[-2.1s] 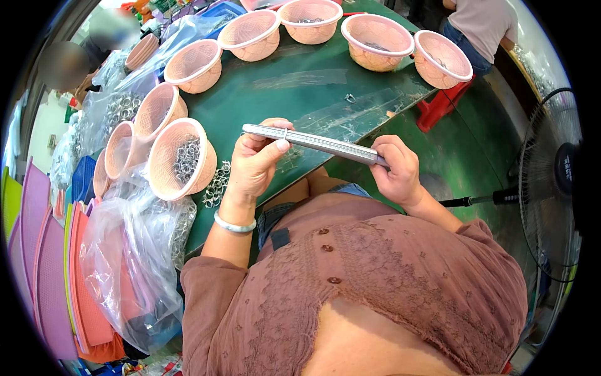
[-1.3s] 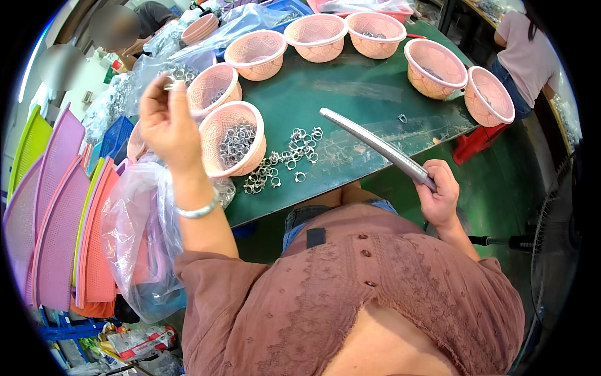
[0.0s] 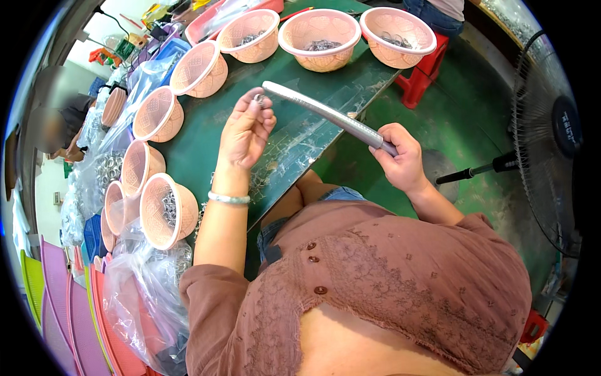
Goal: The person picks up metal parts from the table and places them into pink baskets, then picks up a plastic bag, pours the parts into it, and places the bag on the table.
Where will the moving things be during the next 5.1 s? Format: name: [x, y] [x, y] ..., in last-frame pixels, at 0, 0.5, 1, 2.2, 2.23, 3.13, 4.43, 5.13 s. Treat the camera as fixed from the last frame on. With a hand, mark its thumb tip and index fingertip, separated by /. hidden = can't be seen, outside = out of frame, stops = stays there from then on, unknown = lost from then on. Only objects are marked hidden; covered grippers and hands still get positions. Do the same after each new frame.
metal ring sizing stick: [331, 114] [307, 138] [299, 157] [290, 96] [289, 96] [288, 101] stops
silver ring: [258, 98] [251, 131] [235, 168] hidden hidden hidden hidden hidden
pink plastic basket: [158, 115] [158, 115] [158, 115] [158, 115] [158, 115] [158, 115] [143, 130] [176, 132]
left hand: [256, 103]/[263, 91] [250, 137]/[257, 120] [242, 171]/[243, 150] [226, 217]/[217, 204] [226, 219]/[217, 206] [227, 245]/[220, 240] [230, 245]/[219, 241] [222, 241]/[212, 234]
right hand: [376, 148]/[381, 143] [363, 158]/[367, 151] [356, 167]/[358, 163] [329, 108]/[333, 100] [329, 108]/[332, 99] [189, 137]/[176, 114] [182, 135]/[175, 124] [231, 154]/[220, 137]

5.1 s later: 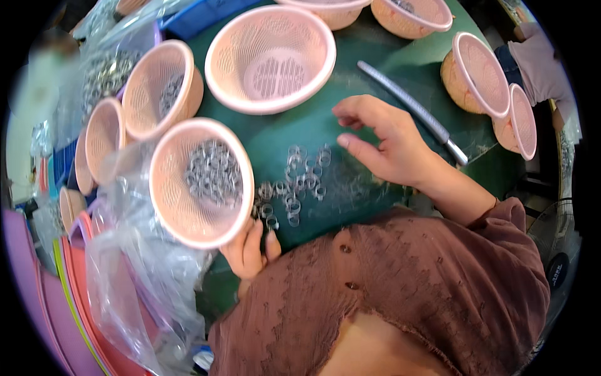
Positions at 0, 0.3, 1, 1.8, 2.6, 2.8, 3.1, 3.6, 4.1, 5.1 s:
pink plastic basket: [270, 60] [270, 60] [270, 60] [270, 60] [270, 60] [270, 60] [270, 60] [270, 60] [261, 61] [300, 107]
handful of silver rings: [296, 185] [279, 202] [268, 212] [259, 187] [293, 132] [261, 48] [268, 68] [268, 68] [263, 71] [310, 141]
left hand: [265, 233]/[257, 224] [263, 238]/[243, 225] [249, 236]/[241, 216] [264, 221]/[247, 202] [282, 197]/[276, 177] [278, 194]/[271, 174] [287, 197]/[285, 181] [305, 197]/[309, 185] [319, 197]/[324, 188] [94, 146]/[87, 146]
right hand: [342, 144]/[338, 113] [309, 212]/[286, 164] [268, 225]/[252, 187] [273, 199]/[268, 183] [284, 153]/[281, 130] [247, 79]/[247, 50] [226, 43]/[233, 36] [249, 18]/[259, 19] [304, 103]/[300, 81] [205, 86]/[180, 77]

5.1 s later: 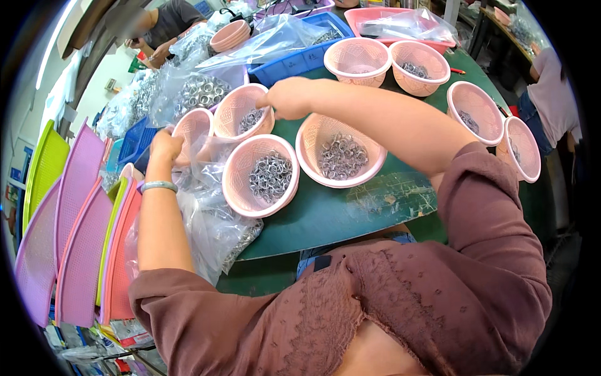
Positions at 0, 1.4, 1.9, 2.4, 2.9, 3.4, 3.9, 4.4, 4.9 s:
pink plastic basket: [341, 149] [341, 149] [341, 149] [341, 149] [341, 149] [341, 149] [341, 149] [341, 149] [319, 149]
handful of silver rings: [342, 156] [342, 156] [342, 156] [342, 156] [342, 156] [342, 156] [342, 156] [342, 156] [309, 172]
pink plastic basket: [244, 112] [296, 83] stops
pink plastic basket: [194, 134] [240, 111] [245, 109] stops
pink plastic basket: [261, 175] [261, 175] [258, 175] [248, 189] [176, 130] [197, 137] stops
small clear bag of metal parts: hidden hidden hidden [228, 151] [242, 162] [249, 165] [249, 164] [244, 164] [225, 182]
left hand: [181, 135]/[173, 134] [213, 126]/[216, 127] [221, 157]/[219, 145] [234, 172]/[230, 142] [244, 160]/[237, 135] [251, 158]/[238, 138] [250, 159]/[237, 136] [241, 159]/[242, 145] [197, 170]/[186, 151]
right hand: [279, 118]/[264, 108] [329, 93]/[326, 86] [300, 200]/[291, 185] [296, 192]/[288, 188] [200, 131]/[196, 131] [217, 143]/[215, 144] [221, 142]/[214, 144] [326, 171]/[323, 151] [337, 192]/[334, 186]

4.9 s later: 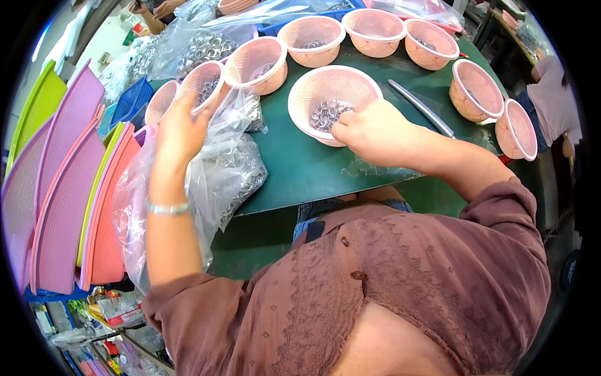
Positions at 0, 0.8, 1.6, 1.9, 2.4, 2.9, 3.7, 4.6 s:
pink plastic basket: [333, 103] [283, 124] [285, 139] [285, 139] [286, 142] [203, 150] [210, 143] [210, 143]
handful of silver rings: [329, 116] [288, 132] [293, 146] [291, 150] [289, 155] [210, 155] [214, 149] [214, 149]
large clear plastic bag: [197, 188] [179, 192] [145, 186] [223, 243] [485, 163] [415, 123] [455, 156] [431, 132]
large heap of silver rings: [235, 174] [235, 174] [232, 237] [260, 253] [473, 167] [405, 162] [448, 187] [461, 154]
left hand: [206, 109]/[197, 90] [135, 265]/[133, 260] [95, 320]/[95, 289] [169, 204]/[186, 195] [253, 142]/[256, 141] [194, 163]/[195, 158] [473, 108]/[469, 82] [411, 99]/[437, 96]
right hand: [355, 139]/[351, 134] [283, 175]/[276, 169] [132, 182]/[126, 175] [92, 129]/[83, 101] unknown

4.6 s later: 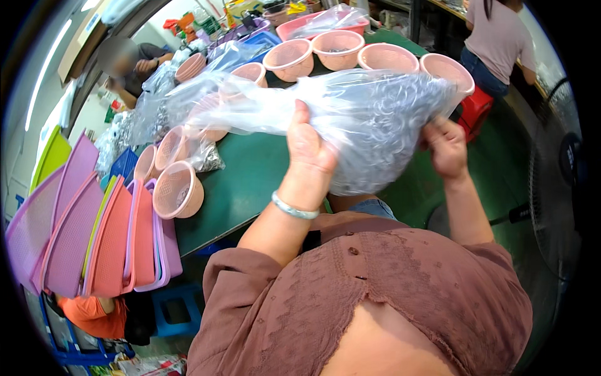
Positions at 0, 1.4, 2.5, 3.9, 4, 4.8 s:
large clear plastic bag: [343, 118] [300, 92] [272, 87] [274, 78] [274, 77] [279, 55]
large heap of silver rings: [385, 122] [323, 109] [298, 116] [294, 127] stops
left hand: [298, 98]/[324, 85] [292, 92]/[317, 78] [247, 136]/[244, 144] [336, 145]/[331, 115] [337, 146]/[331, 116] [339, 149]/[331, 114]
right hand: [423, 124]/[418, 130] [303, 83]/[295, 57] outside outside outside outside

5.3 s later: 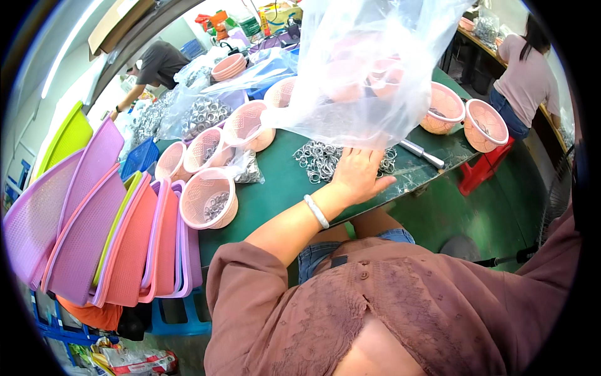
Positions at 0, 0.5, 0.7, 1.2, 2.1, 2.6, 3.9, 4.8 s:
large clear plastic bag: [366, 75] [281, 22] outside [263, 21] [258, 56] [259, 55] [309, 94] [310, 94]
left hand: [391, 180]/[384, 135] [234, 48]/[267, 32] [196, 31]/[212, 20] [201, 62]/[201, 59] [214, 88]/[204, 98] [208, 68]/[207, 67] [304, 176]/[304, 174] [323, 184]/[321, 173]

